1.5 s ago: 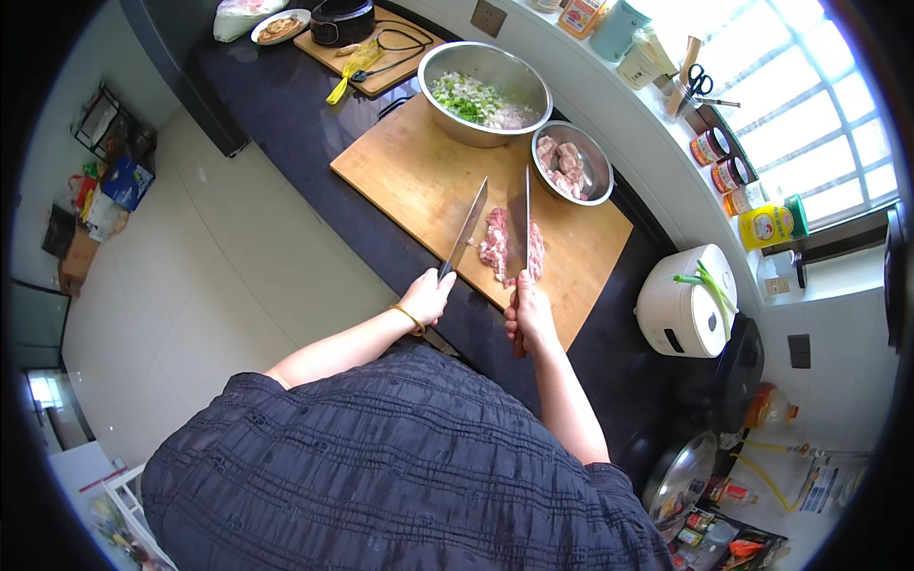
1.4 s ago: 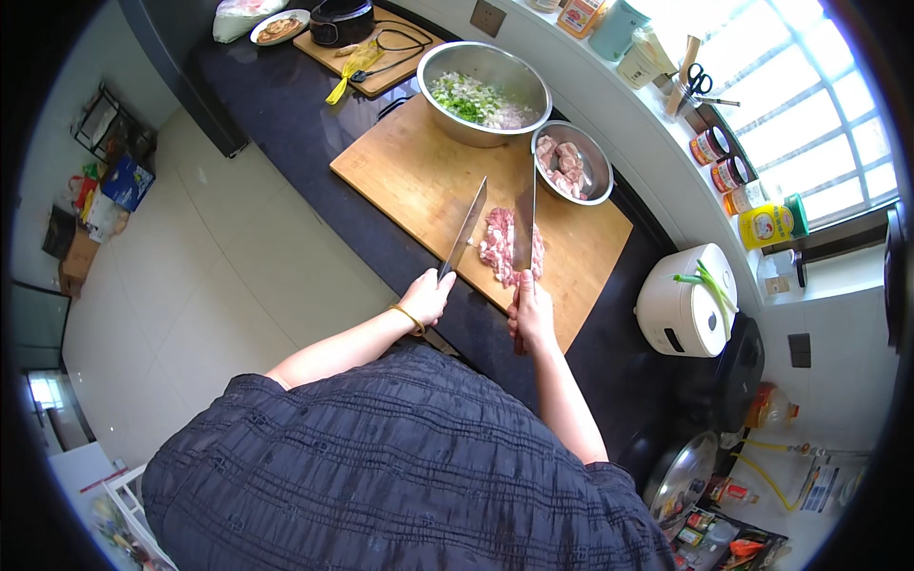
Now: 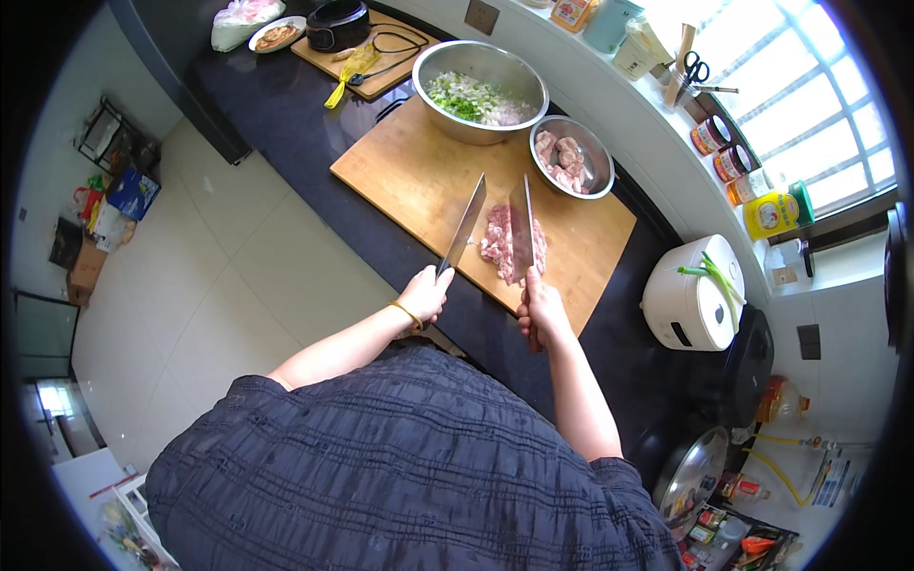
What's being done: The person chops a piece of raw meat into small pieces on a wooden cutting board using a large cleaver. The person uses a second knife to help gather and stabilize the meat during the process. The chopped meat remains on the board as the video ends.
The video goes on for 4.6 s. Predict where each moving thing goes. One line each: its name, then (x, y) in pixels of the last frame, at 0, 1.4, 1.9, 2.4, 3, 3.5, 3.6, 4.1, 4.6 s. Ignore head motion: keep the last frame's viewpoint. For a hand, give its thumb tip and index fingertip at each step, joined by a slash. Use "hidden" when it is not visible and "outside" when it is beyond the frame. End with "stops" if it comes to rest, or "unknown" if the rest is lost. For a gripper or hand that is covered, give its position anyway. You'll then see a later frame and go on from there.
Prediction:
cleaver with wooden handle: (523, 244) (511, 248) (520, 232) (507, 242) (529, 230) (513, 250) (518, 248) (521, 232) (504, 249)
right hand: (532, 269)/(525, 301) (515, 272)/(510, 302) (520, 271)/(514, 302) (513, 271)/(505, 302) (538, 262)/(522, 290) (521, 275)/(510, 303) (525, 271)/(514, 301) (528, 265)/(516, 295) (511, 277)/(503, 307)

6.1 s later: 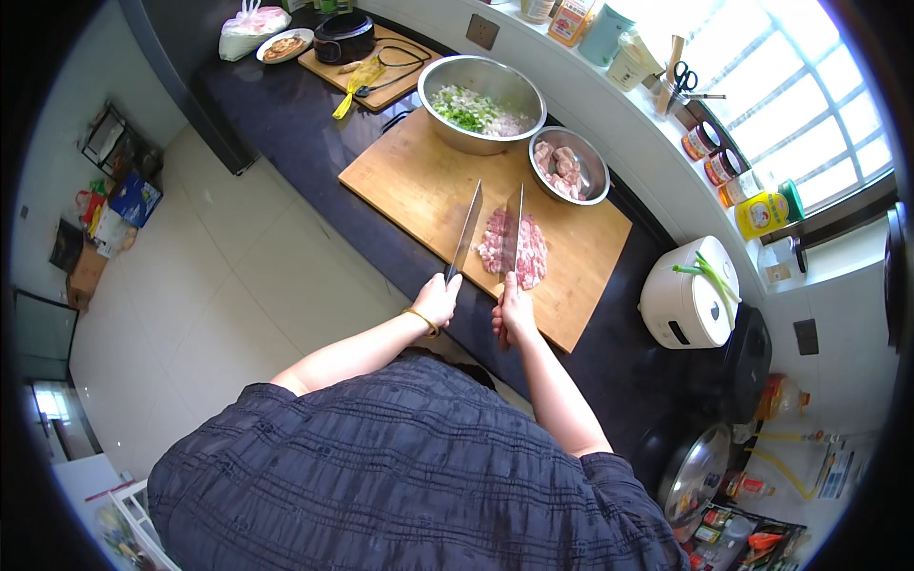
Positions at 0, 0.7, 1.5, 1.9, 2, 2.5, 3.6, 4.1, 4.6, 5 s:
cleaver with wooden handle: (511, 246) (510, 241) (518, 244) (501, 252) (506, 241) (491, 252) (502, 234) (495, 249) (499, 241) (484, 249)
right hand: (514, 267)/(504, 296) (517, 257)/(506, 285) (514, 273)/(505, 303) (509, 275)/(503, 305) (513, 270)/(506, 301) (498, 277)/(491, 308) (513, 264)/(504, 296) (505, 272)/(501, 303) (501, 276)/(491, 308) (494, 274)/(489, 305)

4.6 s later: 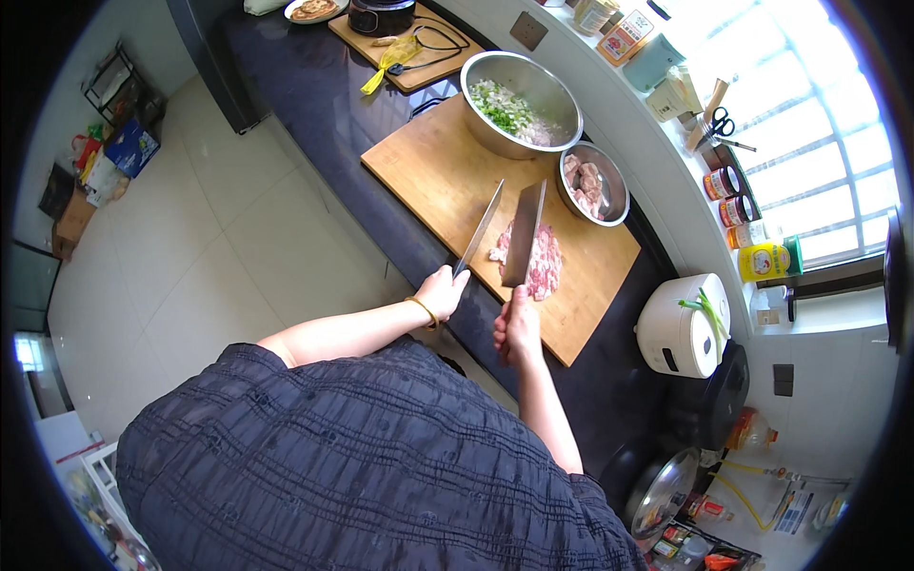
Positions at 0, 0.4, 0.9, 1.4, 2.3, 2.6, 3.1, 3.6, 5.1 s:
right hand: (518, 285)/(503, 314) (512, 282)/(501, 311) (534, 275)/(520, 304) (521, 277)/(508, 307) (518, 275)/(508, 305) (519, 276)/(508, 307) (514, 280)/(504, 309) (509, 276)/(495, 305) (541, 279)/(529, 309)

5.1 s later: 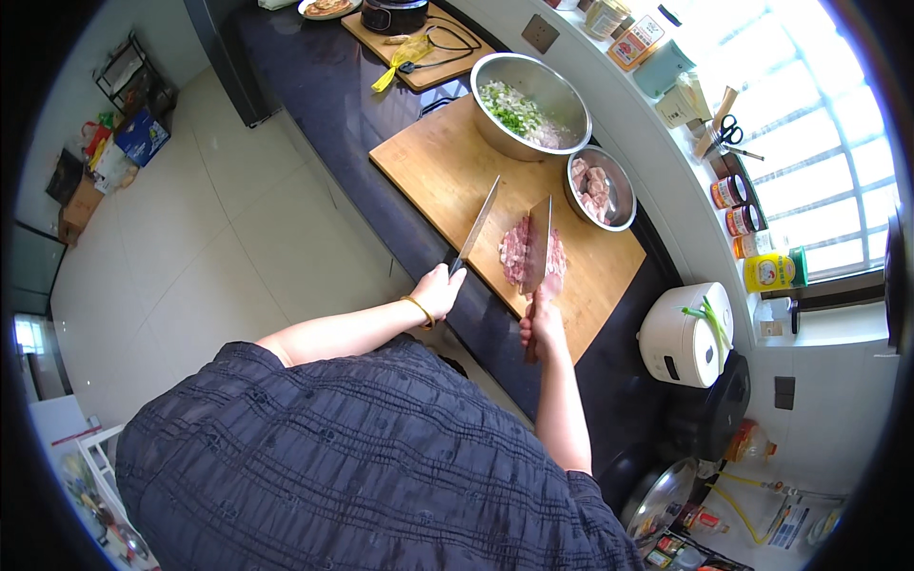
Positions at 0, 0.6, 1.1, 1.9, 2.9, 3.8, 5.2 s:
cleaver with wooden handle: (537, 260) (551, 266) (574, 255) (566, 277) hidden (558, 266) (548, 277)
right hand: (544, 280)/(530, 310) (556, 288)/(542, 316) (570, 293)/(552, 319) (575, 306)/(560, 335) unknown

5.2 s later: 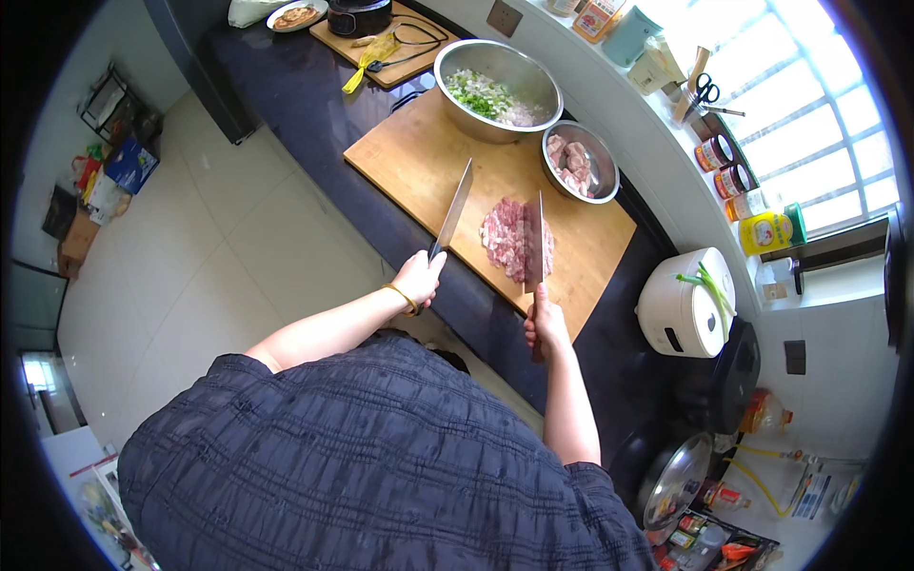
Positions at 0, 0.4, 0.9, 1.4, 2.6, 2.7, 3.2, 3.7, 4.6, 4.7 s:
cleaver with wooden handle: (534, 256) (537, 253) (561, 239) (559, 237) (515, 226) (498, 241) (546, 232) (541, 254) (550, 253) (544, 258)
pointed knife with black handle: (453, 216) (453, 214) (453, 214) (452, 214) (453, 214) (451, 216) (481, 210) (495, 225) (519, 228) (502, 232)
left hand: (445, 254)/(434, 269) (446, 253)/(435, 267) (445, 253)/(434, 269) (444, 253)/(433, 269) (444, 254)/(434, 268) (443, 254)/(434, 268) (466, 255)/(453, 268) (482, 265)/(469, 278) (503, 274)/(487, 283) (492, 272)/(479, 285)
right hand: (543, 280)/(533, 313) (544, 281)/(532, 313) (570, 276)/(548, 304) (572, 277)/(550, 306) (520, 264)/(507, 297) (508, 270)/(500, 302) (550, 269)/(533, 299) (543, 282)/(532, 312) (549, 289)/(537, 315) (549, 281)/(540, 312)

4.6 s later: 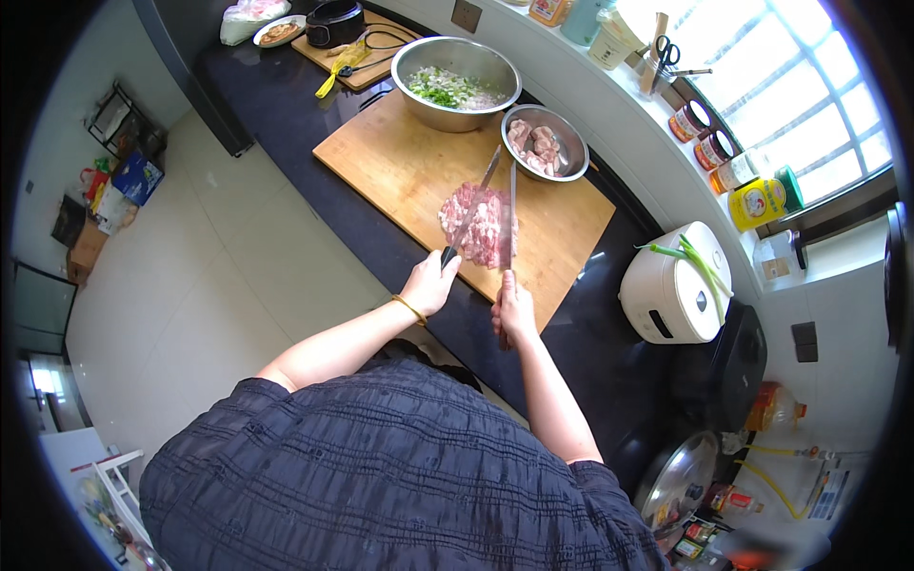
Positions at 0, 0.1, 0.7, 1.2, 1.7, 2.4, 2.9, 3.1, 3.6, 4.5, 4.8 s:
cleaver with wooden handle: (508, 233) (503, 239) (499, 236) (539, 283) (502, 239) (476, 211) (508, 228) (501, 225) (518, 213) (510, 216) (500, 218)
pointed knife with black handle: (473, 208) (460, 216) (460, 208) (427, 184) (432, 177) (434, 178) (436, 182) (450, 177) (436, 187) stops
chopped raw meat: (478, 226) (478, 226) (478, 226) (478, 226) (478, 220) (464, 209) stops
left hand: (457, 255)/(444, 266) (451, 255)/(440, 270) (452, 243)/(440, 258) (411, 214)/(402, 228) (408, 203)/(396, 215) (412, 206)/(401, 216) (416, 214)/(407, 229) (428, 214)/(418, 228) (423, 219)/(413, 234) stops
right hand: (509, 270)/(500, 299) (509, 262)/(503, 295) (506, 260)/(499, 292) (539, 318)/(523, 329) (484, 267)/(471, 282) (462, 246)/(472, 262) (501, 263)/(504, 282) (496, 259)/(497, 279) (514, 252)/(521, 268) (504, 255)/(510, 272) (495, 253)/(504, 271)

